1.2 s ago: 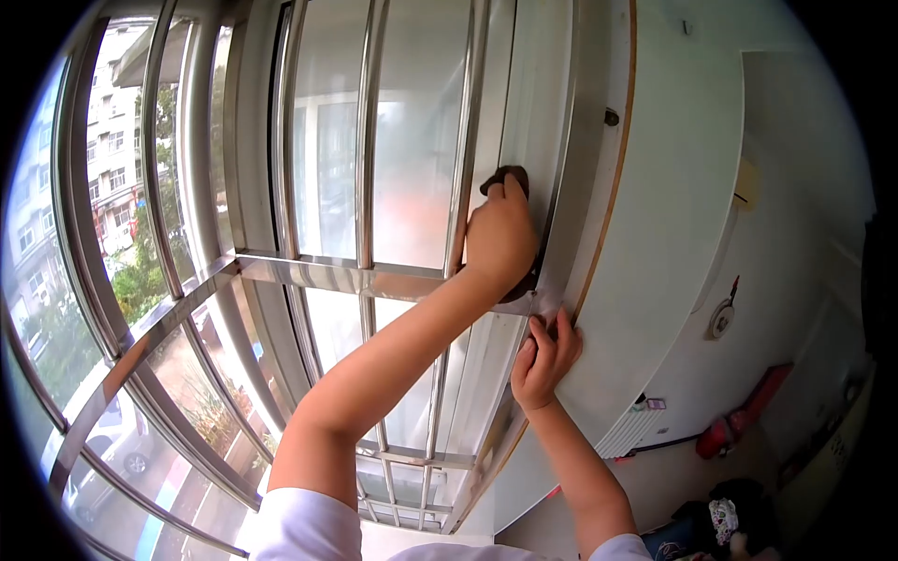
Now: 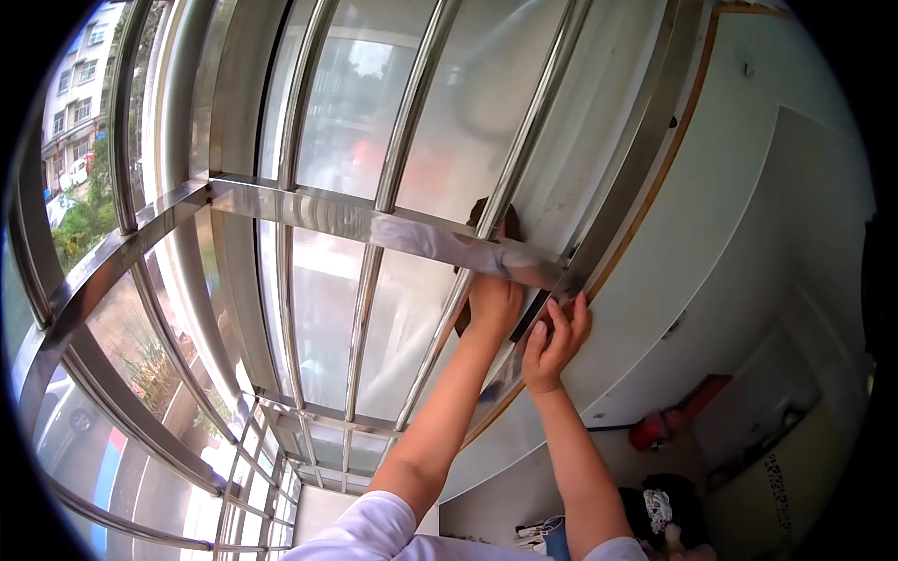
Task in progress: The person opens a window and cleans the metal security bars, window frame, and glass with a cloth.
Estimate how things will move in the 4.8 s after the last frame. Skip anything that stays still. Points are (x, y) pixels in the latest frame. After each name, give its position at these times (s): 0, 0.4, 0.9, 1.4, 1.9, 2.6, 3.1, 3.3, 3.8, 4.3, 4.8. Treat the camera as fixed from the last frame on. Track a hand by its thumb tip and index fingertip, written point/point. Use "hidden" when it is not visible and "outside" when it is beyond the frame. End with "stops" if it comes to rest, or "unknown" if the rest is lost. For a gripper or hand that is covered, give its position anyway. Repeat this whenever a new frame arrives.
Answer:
dark brown cloth: (488, 252) (506, 211) (465, 312) (469, 302) (431, 401) (433, 396) (440, 388) (441, 379) (455, 347) (456, 356) (461, 346)
left hand: (514, 259)/(504, 221) (546, 218)/(542, 182) (480, 322)/(482, 297) (503, 285)/(508, 276) (432, 400)/(434, 381) (435, 406)/(440, 385) (442, 391)/(447, 370) (453, 366)/(461, 345) (471, 335)/(478, 309) (472, 352)/(481, 334) (474, 339)/(476, 327)

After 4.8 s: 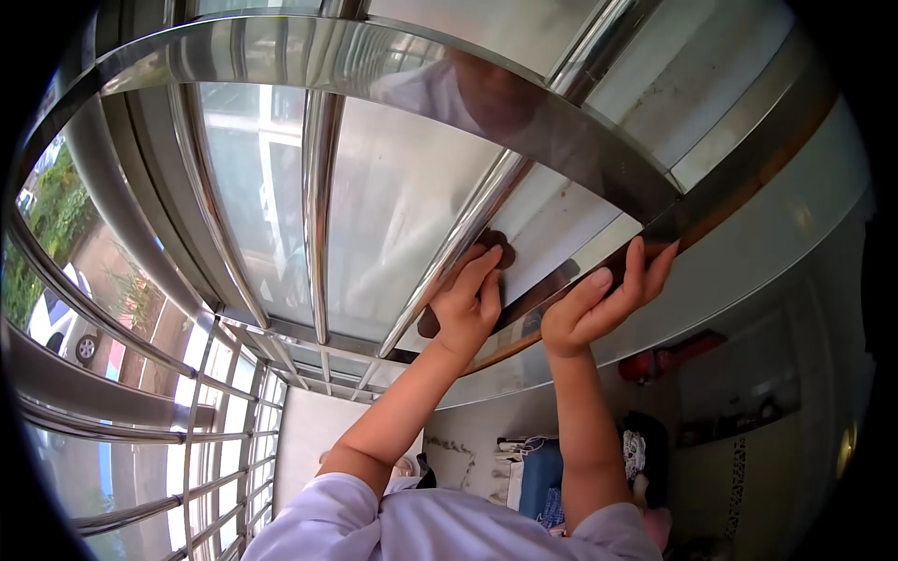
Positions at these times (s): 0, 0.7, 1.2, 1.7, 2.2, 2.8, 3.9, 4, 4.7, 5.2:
dark brown cloth: (470, 273) (487, 268) (459, 284) (483, 248) (573, 120) (437, 280) (403, 359) (405, 350) (439, 317) (423, 356)
left hand: (489, 265)/(497, 249) (510, 252)/(513, 223) (481, 275)/(487, 241) (489, 253)/(504, 222) (584, 126)/(611, 72) (447, 284)/(461, 268) (419, 340)/(421, 309) (424, 342)/(424, 311) (448, 325)/(446, 304) (434, 367)/(437, 346)
right hand: (610, 273)/(642, 236) (606, 277)/(635, 240) (605, 280)/(632, 246) (608, 282)/(632, 245) (598, 277)/(623, 240) (602, 282)/(629, 246) (602, 276)/(630, 237) (601, 274)/(628, 235) unknown

